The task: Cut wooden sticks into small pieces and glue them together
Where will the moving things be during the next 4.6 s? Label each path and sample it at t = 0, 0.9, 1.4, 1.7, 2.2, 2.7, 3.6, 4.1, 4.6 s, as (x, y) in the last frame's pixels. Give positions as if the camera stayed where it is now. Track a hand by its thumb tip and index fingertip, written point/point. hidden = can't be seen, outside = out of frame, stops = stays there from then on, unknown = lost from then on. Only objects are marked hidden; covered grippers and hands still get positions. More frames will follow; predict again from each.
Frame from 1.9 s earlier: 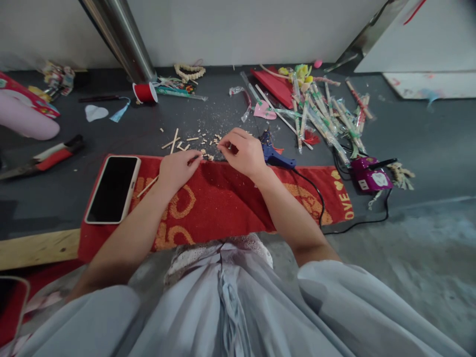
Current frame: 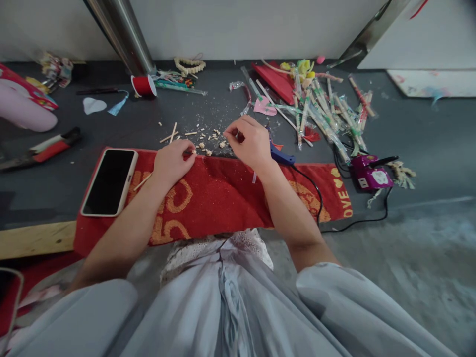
blue hot glue gun: (277, 154) (277, 154) (277, 154) (277, 154) (277, 154) (277, 154) (271, 142) (273, 137) (288, 123)
small glued wooden cluster: (225, 135) (229, 133) (235, 131) (233, 132) (240, 131) hidden hidden hidden hidden
left hand: (194, 155)/(195, 151) (194, 153)/(196, 144) (198, 157)/(203, 154) (201, 159)/(205, 155) (199, 158)/(203, 154) stops
right hand: (229, 133)/(226, 136) (233, 130)/(229, 133) (238, 130)/(235, 133) (237, 132)/(234, 134) (246, 130)/(241, 132) (273, 152)/(278, 137) (276, 153)/(276, 144) (279, 146)/(278, 133) unknown

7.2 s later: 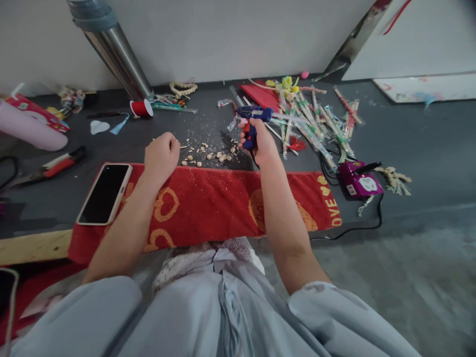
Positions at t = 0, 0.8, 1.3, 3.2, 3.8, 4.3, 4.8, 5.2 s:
blue hot glue gun: (253, 116) (226, 122) (224, 136) (232, 136) (229, 139) (231, 140) (223, 145) (222, 147)
left hand: (175, 142)/(175, 149) (191, 153)/(190, 151) (197, 162)/(202, 167) (188, 148)/(189, 154) (188, 149)/(189, 144) (186, 145)/(181, 145) (185, 142)/(180, 151) (186, 144)/(181, 154)
right hand: (251, 114)/(240, 126) (220, 129)/(222, 139) (220, 149)/(222, 152) (223, 154)/(223, 151) (220, 156)/(221, 154) (222, 153)/(224, 160) (218, 158)/(218, 168) (216, 160)/(223, 174)

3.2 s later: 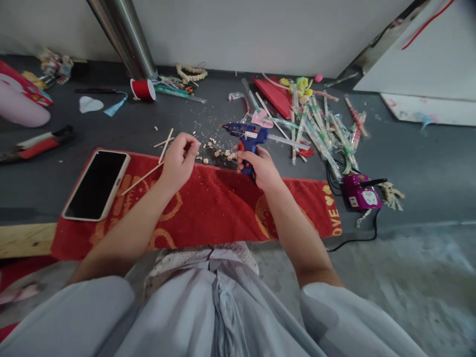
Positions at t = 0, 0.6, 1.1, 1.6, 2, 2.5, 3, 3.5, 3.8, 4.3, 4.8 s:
blue hot glue gun: (249, 135) (245, 137) (248, 139) (242, 145) (242, 147) stops
left hand: (200, 143)/(198, 149) (199, 144)/(200, 139) (198, 139)/(192, 138) (197, 136)/(190, 146) (199, 139)/(192, 148) (200, 141)/(191, 150) (201, 143)/(192, 148) stops
right hand: (237, 154)/(235, 150) (234, 155)/(233, 153) (236, 153)/(236, 160) (236, 159)/(232, 168) (235, 161)/(237, 176) (234, 164)/(237, 177) stops

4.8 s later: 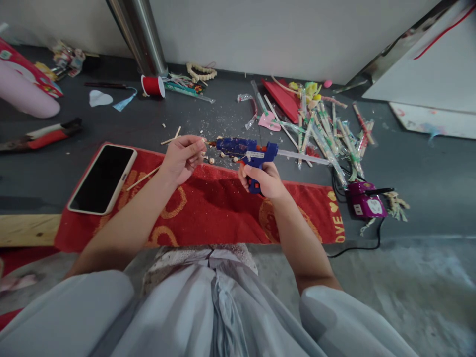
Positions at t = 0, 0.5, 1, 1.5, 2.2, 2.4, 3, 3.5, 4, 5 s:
blue hot glue gun: (250, 151) (251, 151) (254, 148) (274, 153) (264, 164) stops
short cut wooden stick piece: (205, 140) (206, 141) (202, 137) (201, 137) (199, 135) (200, 136) (199, 137) (211, 146) (216, 149) (215, 151)
small wooden chip: hidden hidden hidden hidden hidden hidden (236, 134) (222, 149) (221, 152) (217, 153)
left hand: (208, 142)/(201, 144) (209, 146)/(202, 145) (205, 138)/(200, 141) (204, 138)/(200, 139) (203, 138)/(200, 138) (202, 138)/(200, 139) (204, 139)/(201, 140) (215, 149)/(209, 146) (218, 155)/(214, 153) (219, 152)/(212, 152)
right hand: (243, 167)/(246, 181) (243, 167)/(246, 180) (247, 162)/(243, 171) (282, 162)/(282, 150) (262, 141)/(259, 141) (248, 139)/(251, 137) (237, 136)/(237, 135) (220, 152)/(226, 148) (217, 155)/(222, 152) (214, 156)/(219, 155)

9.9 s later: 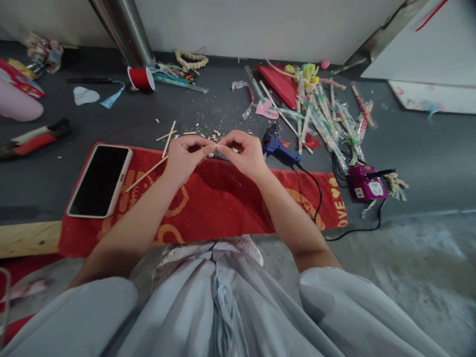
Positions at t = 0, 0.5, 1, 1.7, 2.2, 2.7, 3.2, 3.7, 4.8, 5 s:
short cut wooden stick piece: (215, 146) (213, 141) (218, 147) (218, 145) (222, 142) (223, 141) (223, 141) (222, 143) (218, 147) (217, 147)
left hand: (219, 146)/(213, 147) (216, 142)/(210, 145) (218, 150)/(213, 151) (219, 148)/(213, 149) (213, 146)/(215, 141) (207, 139)/(208, 138) (203, 136)/(201, 137) (205, 144)/(197, 147) (205, 142)/(206, 138) (217, 152)/(214, 151)
right hand: (214, 146)/(219, 149) (215, 149)/(216, 140) (215, 151)/(214, 148) (218, 149)/(217, 148) (221, 145)/(221, 143) (222, 144)/(222, 142) (222, 143)/(223, 141) (221, 146)/(221, 143) (222, 149)/(216, 148) (221, 151)/(216, 150)

